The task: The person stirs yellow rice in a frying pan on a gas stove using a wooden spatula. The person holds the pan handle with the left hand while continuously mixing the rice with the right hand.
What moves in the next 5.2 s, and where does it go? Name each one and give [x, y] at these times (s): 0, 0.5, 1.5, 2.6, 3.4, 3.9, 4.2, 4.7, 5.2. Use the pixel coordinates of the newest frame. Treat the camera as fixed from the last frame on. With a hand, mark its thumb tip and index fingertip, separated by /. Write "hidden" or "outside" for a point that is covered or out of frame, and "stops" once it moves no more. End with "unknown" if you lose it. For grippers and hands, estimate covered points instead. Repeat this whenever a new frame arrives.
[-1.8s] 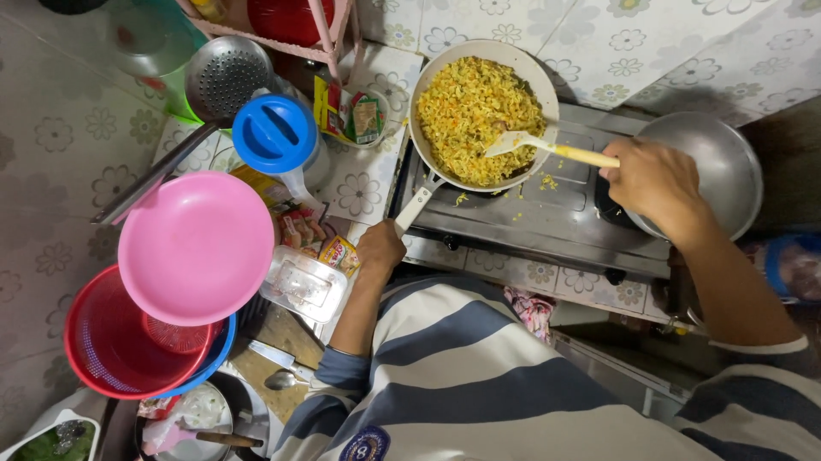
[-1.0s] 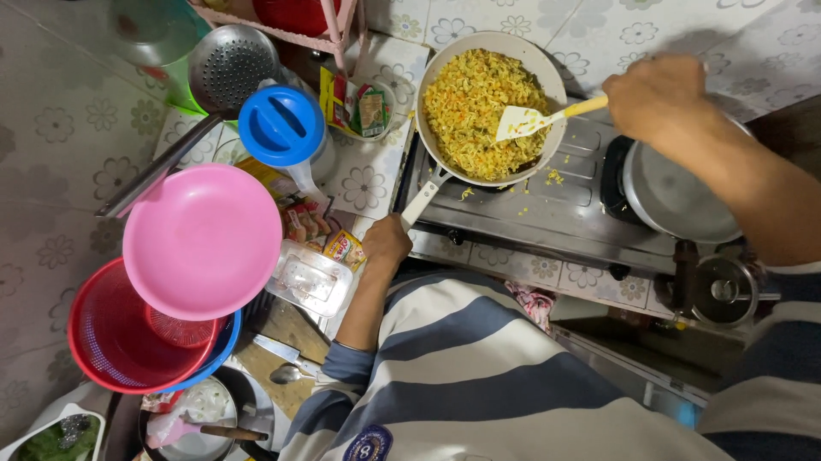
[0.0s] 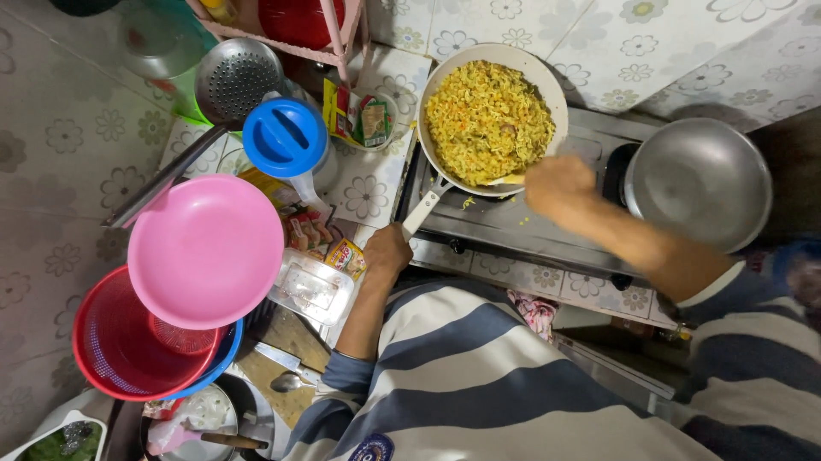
white spatula with yellow wooden handle: [520, 181] [515, 142] [562, 125] [513, 178] [525, 127] [557, 129] [559, 136] [522, 185] [488, 162]
right hand: [539, 187]/[545, 196] [516, 149]/[537, 157] [603, 116]/[612, 144] [540, 190]/[553, 199] [569, 132]/[579, 144] [601, 127]/[604, 154] [608, 134]/[612, 159] [554, 188]/[567, 193] [505, 178]/[513, 187]

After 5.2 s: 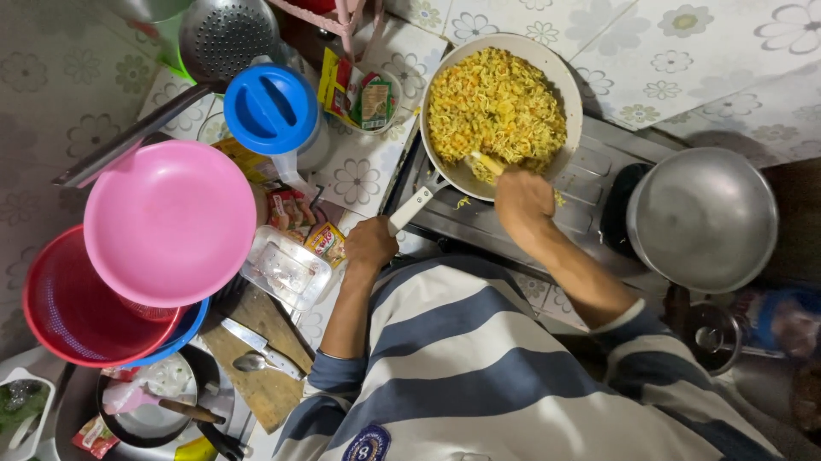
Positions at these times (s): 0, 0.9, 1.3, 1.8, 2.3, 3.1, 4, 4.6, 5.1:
white spatula with yellow wooden handle: [489, 164] [536, 162] [560, 161] [540, 196] [534, 180] [527, 149] [534, 157] [555, 135] [553, 133]
right hand: [504, 184]/[511, 194] [569, 188]/[569, 199] [599, 184]/[597, 211] [585, 191]/[608, 219] [558, 191]/[574, 200] [535, 167]/[556, 164] [559, 184]/[578, 187] [585, 166]/[600, 168] [588, 173]/[598, 161]

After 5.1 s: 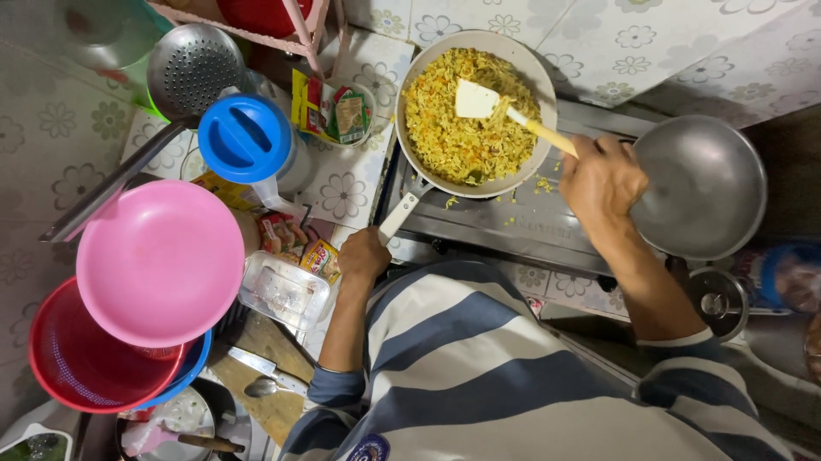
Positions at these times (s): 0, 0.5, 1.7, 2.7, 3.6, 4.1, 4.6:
white spatula with yellow wooden handle: [527, 123] [495, 138] [531, 115] [573, 62] [517, 106] [521, 134] [527, 146]
right hand: [567, 158]/[575, 145] [530, 173]/[533, 166] [576, 130]/[586, 165] [631, 95]/[626, 99] [543, 126]/[566, 130] [544, 153]/[551, 146] [559, 167]/[559, 171]

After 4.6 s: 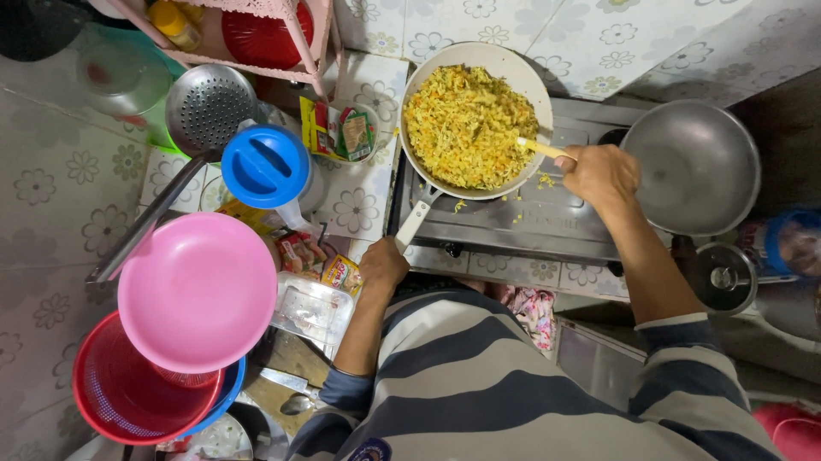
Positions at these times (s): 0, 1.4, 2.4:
white spatula with yellow wooden handle: [531, 146] [539, 131] [551, 118]
right hand: [565, 162]/[564, 166] [582, 157]/[583, 144] [587, 149]/[587, 139]

